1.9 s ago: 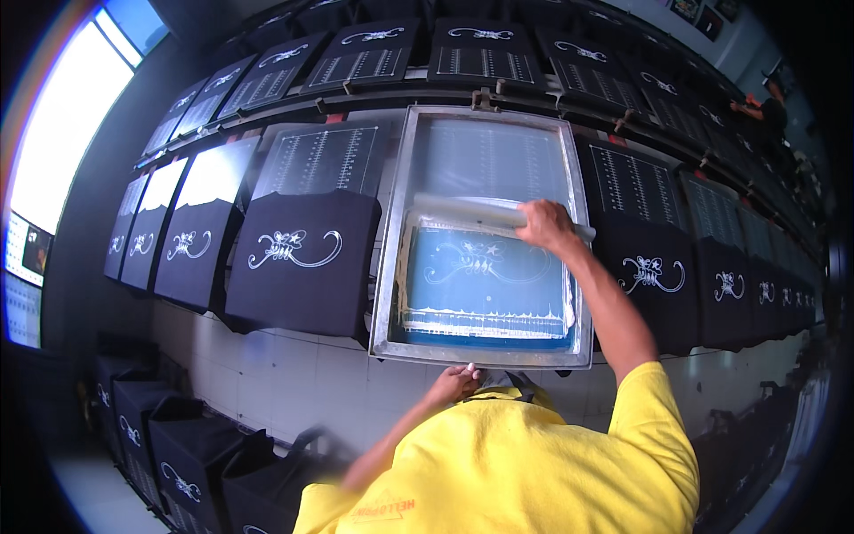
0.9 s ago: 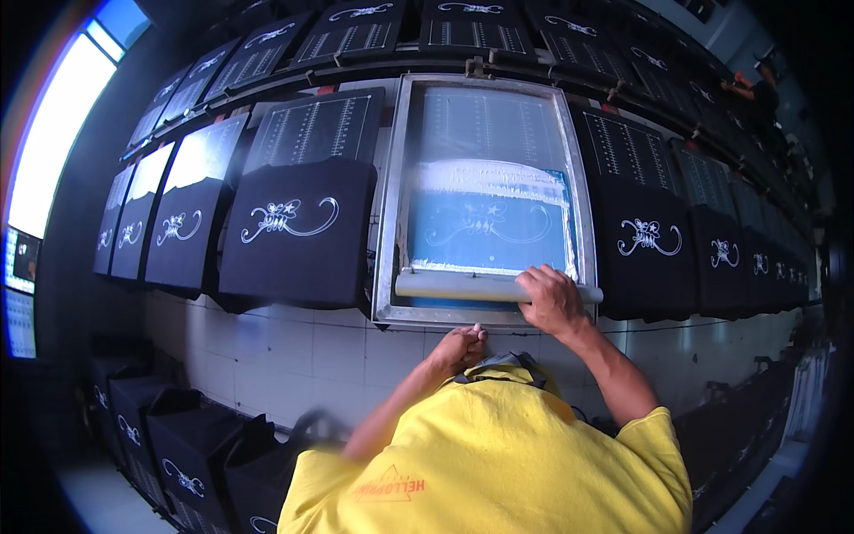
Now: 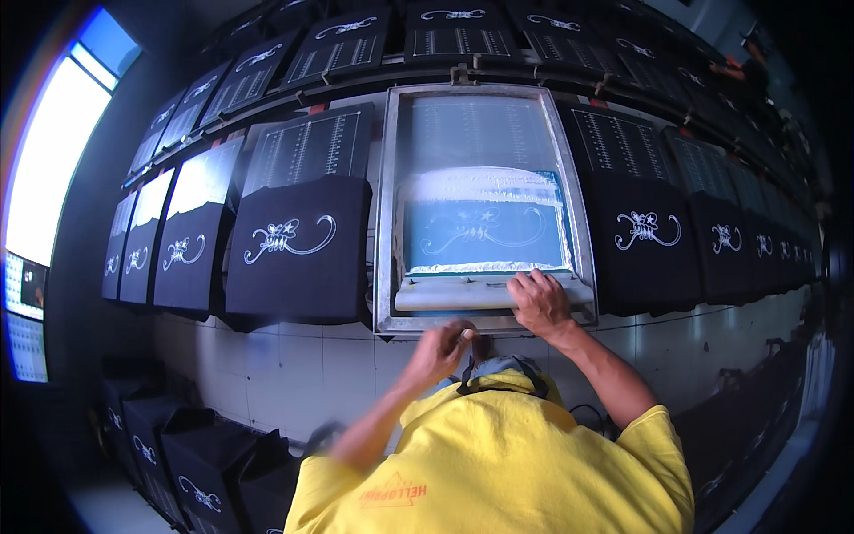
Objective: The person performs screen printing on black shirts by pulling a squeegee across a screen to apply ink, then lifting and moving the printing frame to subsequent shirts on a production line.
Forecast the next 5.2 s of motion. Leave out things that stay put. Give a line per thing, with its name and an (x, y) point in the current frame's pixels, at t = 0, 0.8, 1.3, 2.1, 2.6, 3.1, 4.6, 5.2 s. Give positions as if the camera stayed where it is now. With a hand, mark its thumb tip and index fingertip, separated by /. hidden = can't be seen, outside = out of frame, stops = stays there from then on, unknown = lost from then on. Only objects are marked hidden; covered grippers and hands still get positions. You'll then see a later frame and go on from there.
metal-framed printing screen with blue stencil: (483, 206) (486, 202) (486, 202) (486, 202) (486, 202) (486, 202) (468, 193) (463, 197)
metal squeegee with green blade: (488, 292) (490, 287) (486, 257) (484, 190) (489, 305) (485, 311) (482, 324) (482, 324)
left hand: (476, 336)/(472, 332) (409, 294)/(417, 277) (408, 267)/(416, 247) (398, 197)/(405, 190) (407, 319)/(419, 295) (423, 335)/(421, 303) (355, 297)/(359, 296) (348, 301)/(348, 303)
right hand: (520, 299)/(516, 288) (563, 296)/(563, 285) (559, 263)/(556, 256) (562, 192)/(559, 187) (561, 311)/(559, 302) (539, 314)/(557, 296) (604, 274)/(602, 273) (586, 265)/(584, 264)

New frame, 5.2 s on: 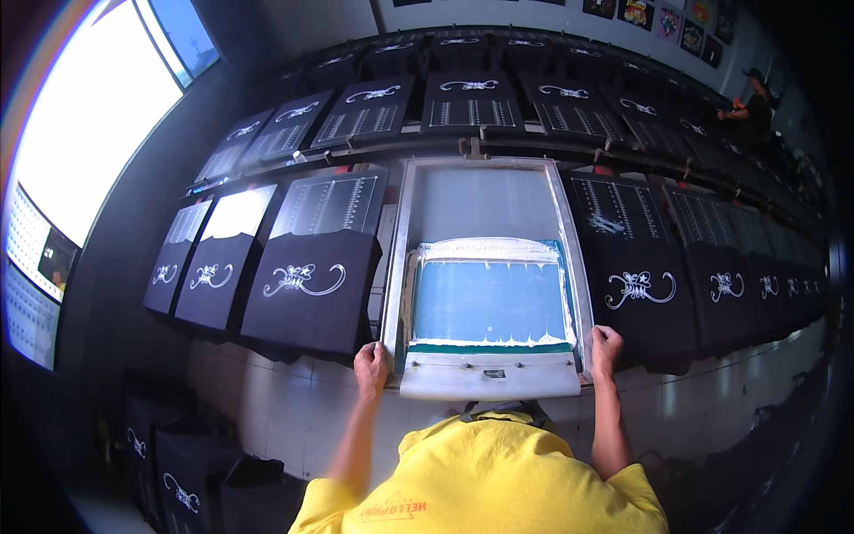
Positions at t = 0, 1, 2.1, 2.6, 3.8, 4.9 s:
metal squeegee with green blade: (491, 372) (491, 372) (488, 365) (486, 344) (486, 257) (478, 369)
left hand: (379, 342)/(379, 344) (378, 342)/(378, 343) (409, 380)/(425, 357) (406, 348)/(416, 338) (413, 261)/(422, 253) (401, 385)/(417, 357)
right hand: (595, 328)/(594, 327) (591, 328)/(590, 328) (561, 383)/(553, 353) (563, 351)/(562, 339) (556, 260)/(550, 254) (526, 396)/(542, 365)

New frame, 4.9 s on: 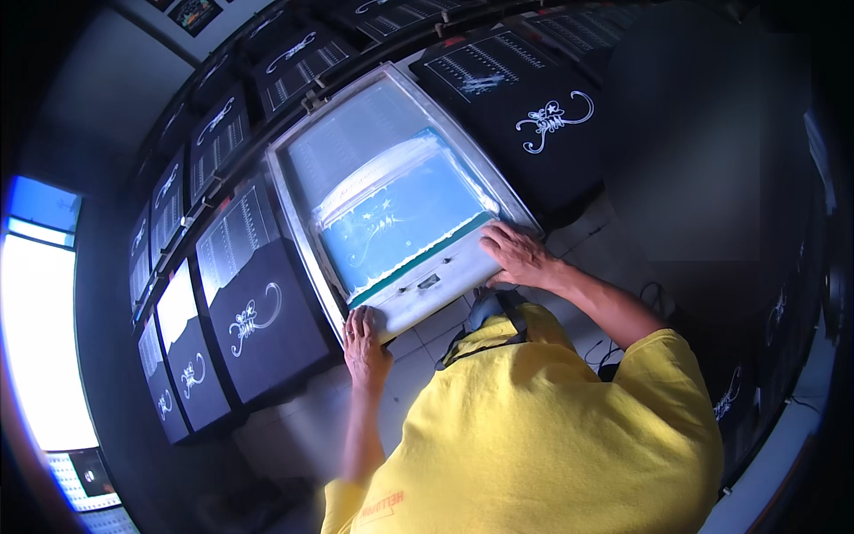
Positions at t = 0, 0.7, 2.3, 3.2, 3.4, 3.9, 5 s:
metal-framed printing screen with blue stencil: (387, 195) (380, 189) (372, 195) (363, 197) (364, 193) (367, 194) (370, 181)
left hand: (375, 343)/(369, 309) (333, 324)/(333, 323) (323, 326)/(325, 325) (315, 329)/(317, 331) (315, 329)/(318, 331) (318, 330)/(318, 331) (312, 337)/(317, 347)
right hand: (490, 278)/(484, 241) (516, 193)/(514, 187) (510, 188)/(507, 185) (495, 184)/(492, 185) (497, 184)/(494, 185) (495, 187)/(493, 187) (484, 195)/(483, 188)

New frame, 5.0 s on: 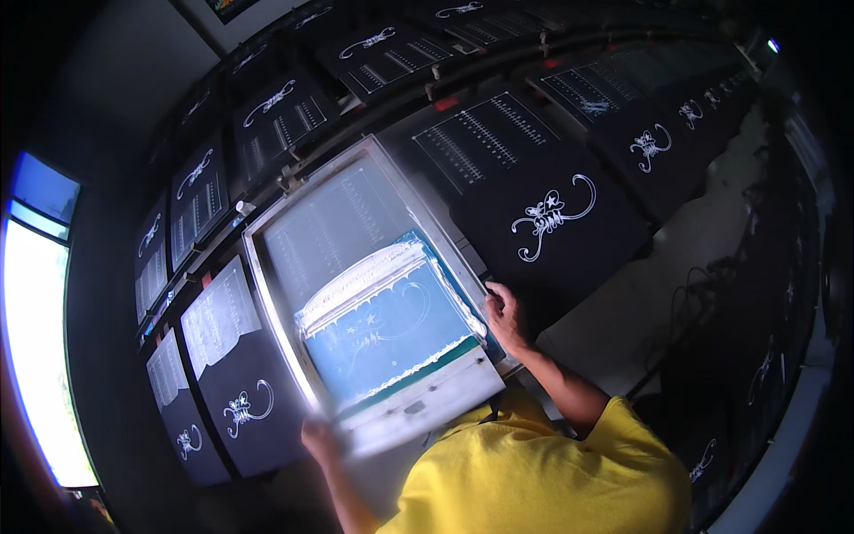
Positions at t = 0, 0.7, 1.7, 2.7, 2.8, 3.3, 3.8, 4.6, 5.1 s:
metal-framed printing screen with blue stencil: (366, 280) (370, 301) (360, 308) (355, 304) (355, 302) (358, 303) (361, 301) stops
metal squeegee with green blade: (414, 405) (416, 401) (405, 401) (363, 316) (363, 318) (351, 291) (385, 358) (406, 398) (403, 398)
left hand: (314, 416)/(319, 422) (390, 455)/(401, 457) (423, 415)/(445, 416) (428, 412)/(439, 426) (427, 411)/(440, 425) (426, 413)/(438, 426) stops
right hand: (487, 297)/(487, 285) (454, 368)/(451, 344) (435, 387)/(423, 383) (401, 304)/(387, 297) (403, 304)/(386, 297) (384, 281)/(379, 267) (422, 346)/(413, 329) (446, 383)/(433, 381) (442, 385)/(429, 383)

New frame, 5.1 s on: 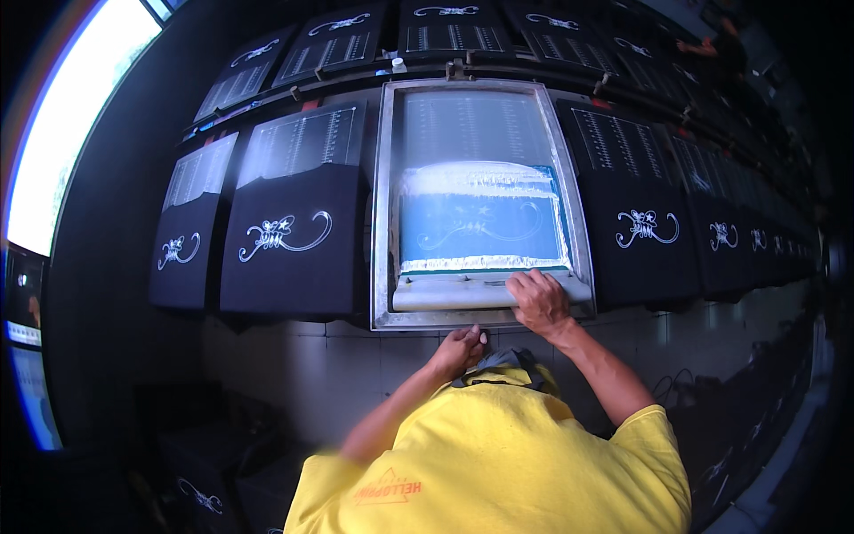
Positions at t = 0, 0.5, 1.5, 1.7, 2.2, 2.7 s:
metal squeegee with green blade: (488, 290) (486, 287) (487, 252) (484, 214) (482, 176) (487, 287)
left hand: (478, 326)/(483, 341) (412, 305)/(418, 285) (406, 264)/(415, 244) (407, 221)/(415, 209) (400, 184)/(410, 175) (406, 304)/(413, 285)
right hand: (520, 300)/(514, 290) (548, 293)/(540, 270) (562, 258)/(557, 248) (556, 221)/(552, 212) (556, 178)/(551, 173) (561, 292)/(558, 285)

